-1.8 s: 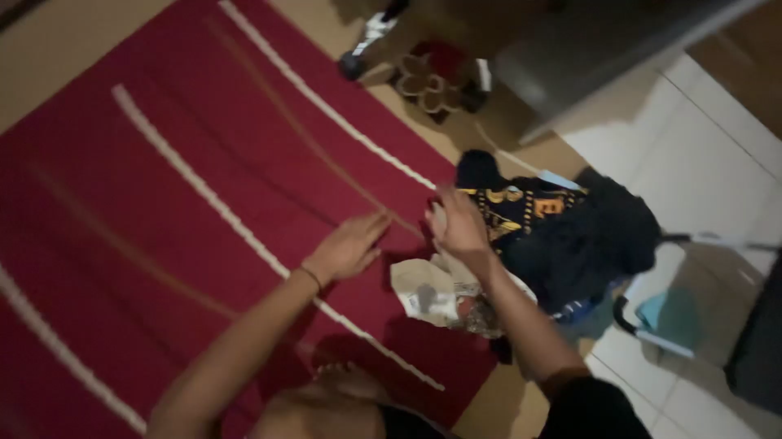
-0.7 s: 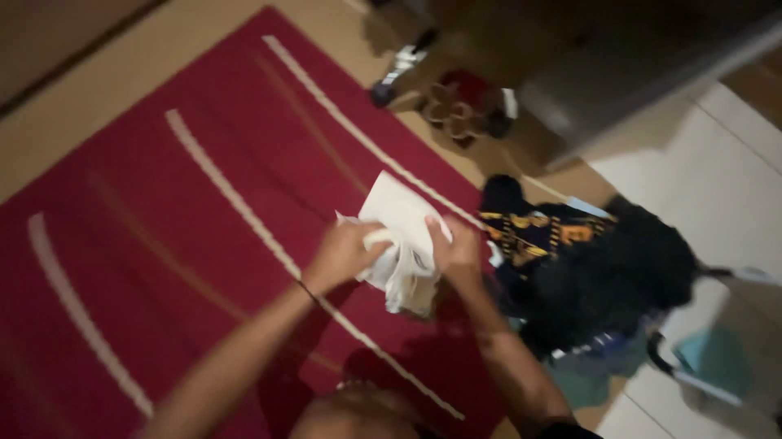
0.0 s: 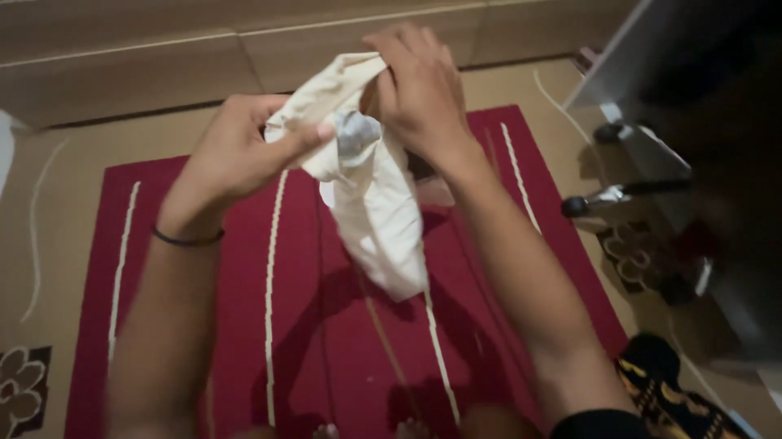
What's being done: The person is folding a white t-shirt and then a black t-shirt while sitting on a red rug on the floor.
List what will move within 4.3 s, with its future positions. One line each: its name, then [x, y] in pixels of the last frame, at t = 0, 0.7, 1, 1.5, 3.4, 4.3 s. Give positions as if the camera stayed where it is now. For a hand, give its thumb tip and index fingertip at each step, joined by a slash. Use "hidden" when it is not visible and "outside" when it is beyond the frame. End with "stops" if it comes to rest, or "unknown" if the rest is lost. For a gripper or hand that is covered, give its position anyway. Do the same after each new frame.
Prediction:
white t-shirt: [364, 177] [325, 175] [352, 141] [343, 100] [384, 228] [346, 206]
left hand: [329, 138]/[331, 123] [277, 98]/[261, 103] [212, 126]/[204, 114] [38, 6]/[25, 18] [112, 243]/[112, 225] [249, 266]/[229, 270]
right hand: [386, 64]/[371, 40] [409, 146]/[397, 129] [514, 71]/[510, 70] [610, 33]/[586, 45] unknown

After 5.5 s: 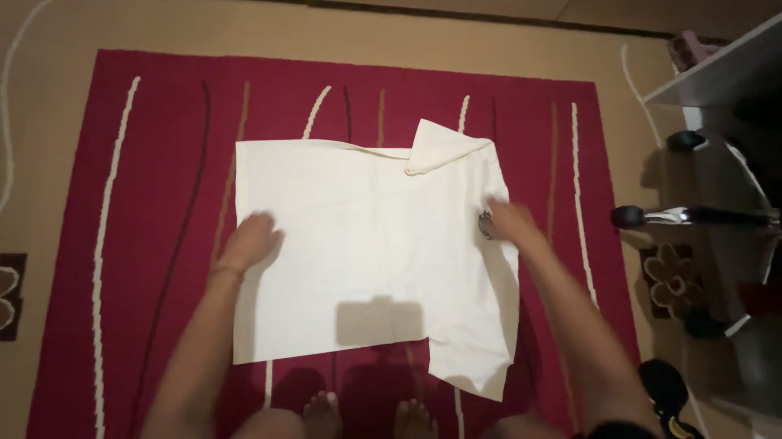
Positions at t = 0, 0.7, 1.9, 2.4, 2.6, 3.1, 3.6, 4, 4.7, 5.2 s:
white t-shirt: [375, 250] [376, 240] [382, 228] [383, 229] [391, 231] [386, 231] [387, 233] [387, 240] [392, 219] [394, 230]
left hand: [278, 235]/[265, 226] [299, 165]/[289, 139] [295, 145]/[283, 120] [301, 144]/[291, 118] [305, 144]/[296, 119] [302, 148]/[292, 122] [306, 149]/[295, 123] [301, 155]/[289, 129] [331, 264]/[321, 233] [329, 269]/[319, 238]
right hand: [488, 223]/[492, 206] [441, 134]/[446, 136] [503, 117]/[507, 97] [489, 101]/[484, 78] [464, 107]/[457, 92] [475, 103]/[478, 72] [445, 123]/[466, 102] [444, 197]/[454, 174] [437, 288]/[452, 261] [441, 297]/[455, 269]

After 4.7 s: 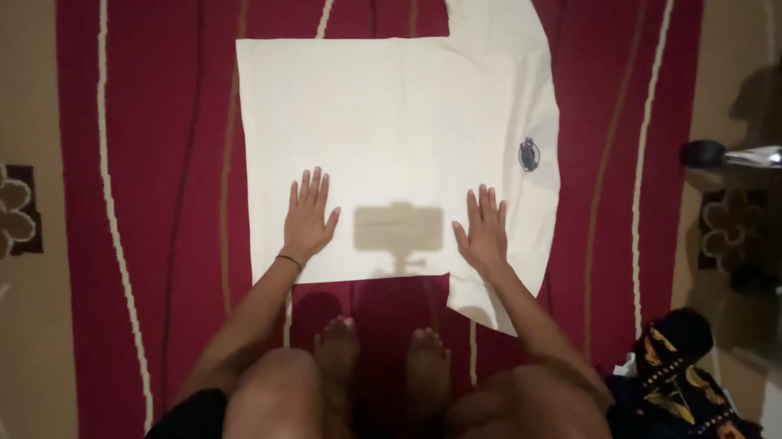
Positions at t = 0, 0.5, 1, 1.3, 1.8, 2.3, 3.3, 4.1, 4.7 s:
left hand: [339, 212]/[325, 178] [337, 218]/[323, 184] [335, 224]/[319, 190] [333, 227]/[317, 193] [338, 243]/[333, 204] [341, 248]/[340, 207] [314, 192]/[294, 161] [316, 169]/[299, 135] [315, 128]/[298, 94]
right hand: [456, 233]/[473, 202] [460, 243]/[476, 211] [468, 250]/[487, 216] [472, 249]/[488, 216] [473, 246]/[490, 213] [477, 244]/[493, 211] [564, 156]/[569, 161] [567, 109]/[573, 112] [514, 93]/[538, 64]

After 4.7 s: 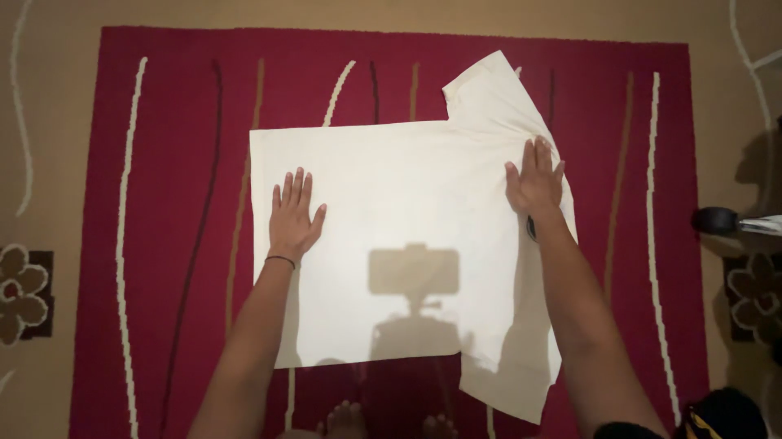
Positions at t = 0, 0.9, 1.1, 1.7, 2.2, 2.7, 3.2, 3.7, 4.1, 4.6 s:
white t-shirt: [412, 238] [416, 235] [420, 247] [404, 287] stops
left hand: [321, 203]/[305, 173] [346, 234]/[329, 200] [363, 279]/[348, 244] [350, 310]/[344, 273] [358, 328]/[350, 291] [356, 328]/[347, 292] [359, 340]/[347, 300] [350, 373]/[341, 339] [355, 359]/[339, 344] [356, 354]/[339, 339]
right hand: [507, 166]/[527, 140] [471, 200]/[489, 168] [462, 250]/[478, 218] [476, 293]/[493, 260] [477, 307]/[490, 273] [477, 304]/[489, 276] [486, 306]/[498, 311] [472, 373]/[501, 371] [465, 350]/[441, 346] unknown

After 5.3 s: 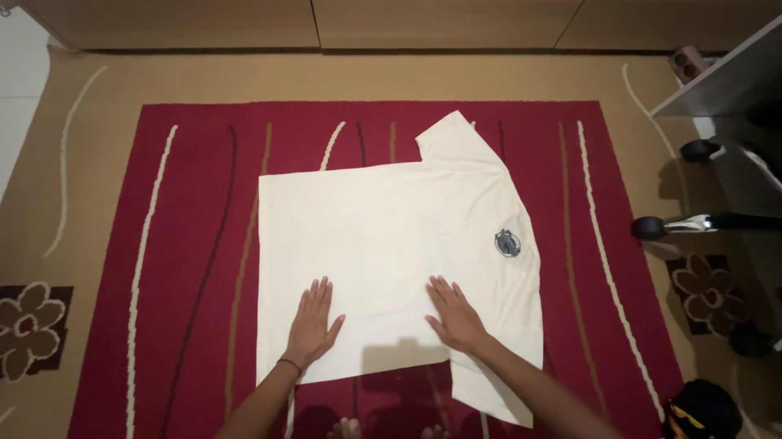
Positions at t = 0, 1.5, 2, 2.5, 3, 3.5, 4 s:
white t-shirt: [398, 266] [409, 259] [405, 241] [399, 226] [398, 226] [403, 229] [410, 231]
left hand: [343, 314]/[327, 282] [308, 371]/[312, 350] [300, 310]/[303, 300] [294, 279]/[280, 266] [277, 266]/[273, 267] [279, 298]/[267, 295] [269, 289]/[254, 280]
right hand: [425, 317]/[426, 285] [523, 375]/[524, 375] [539, 295]/[531, 294] [518, 243]/[504, 218] [497, 201]/[507, 185] [526, 273]/[541, 271] [542, 283]/[547, 281]

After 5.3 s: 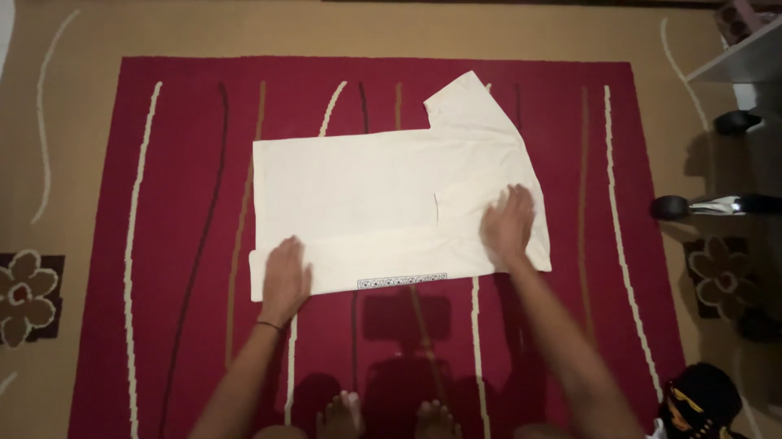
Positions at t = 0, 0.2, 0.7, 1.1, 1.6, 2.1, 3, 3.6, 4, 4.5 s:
white t-shirt: [398, 210] [399, 208] [393, 214] [393, 213] [386, 240] [378, 257] [379, 254] [379, 273] stops
left hand: [300, 259]/[292, 241] [315, 271]/[297, 241] [275, 277]/[246, 257] [262, 286]/[254, 295] [245, 314]/[239, 318] [243, 228]/[241, 215] [253, 187]/[249, 180] [249, 237]/[253, 229] [252, 267]/[258, 260] [268, 274]/[279, 261]
right hand: [488, 207]/[512, 184] [480, 235]/[503, 210] [520, 243]/[549, 229] [529, 258]/[536, 265] [528, 308]/[536, 313] [515, 199]/[522, 181] [449, 148]/[451, 130] [484, 251]/[486, 241] [473, 296]/[461, 278] [463, 306]/[454, 285]

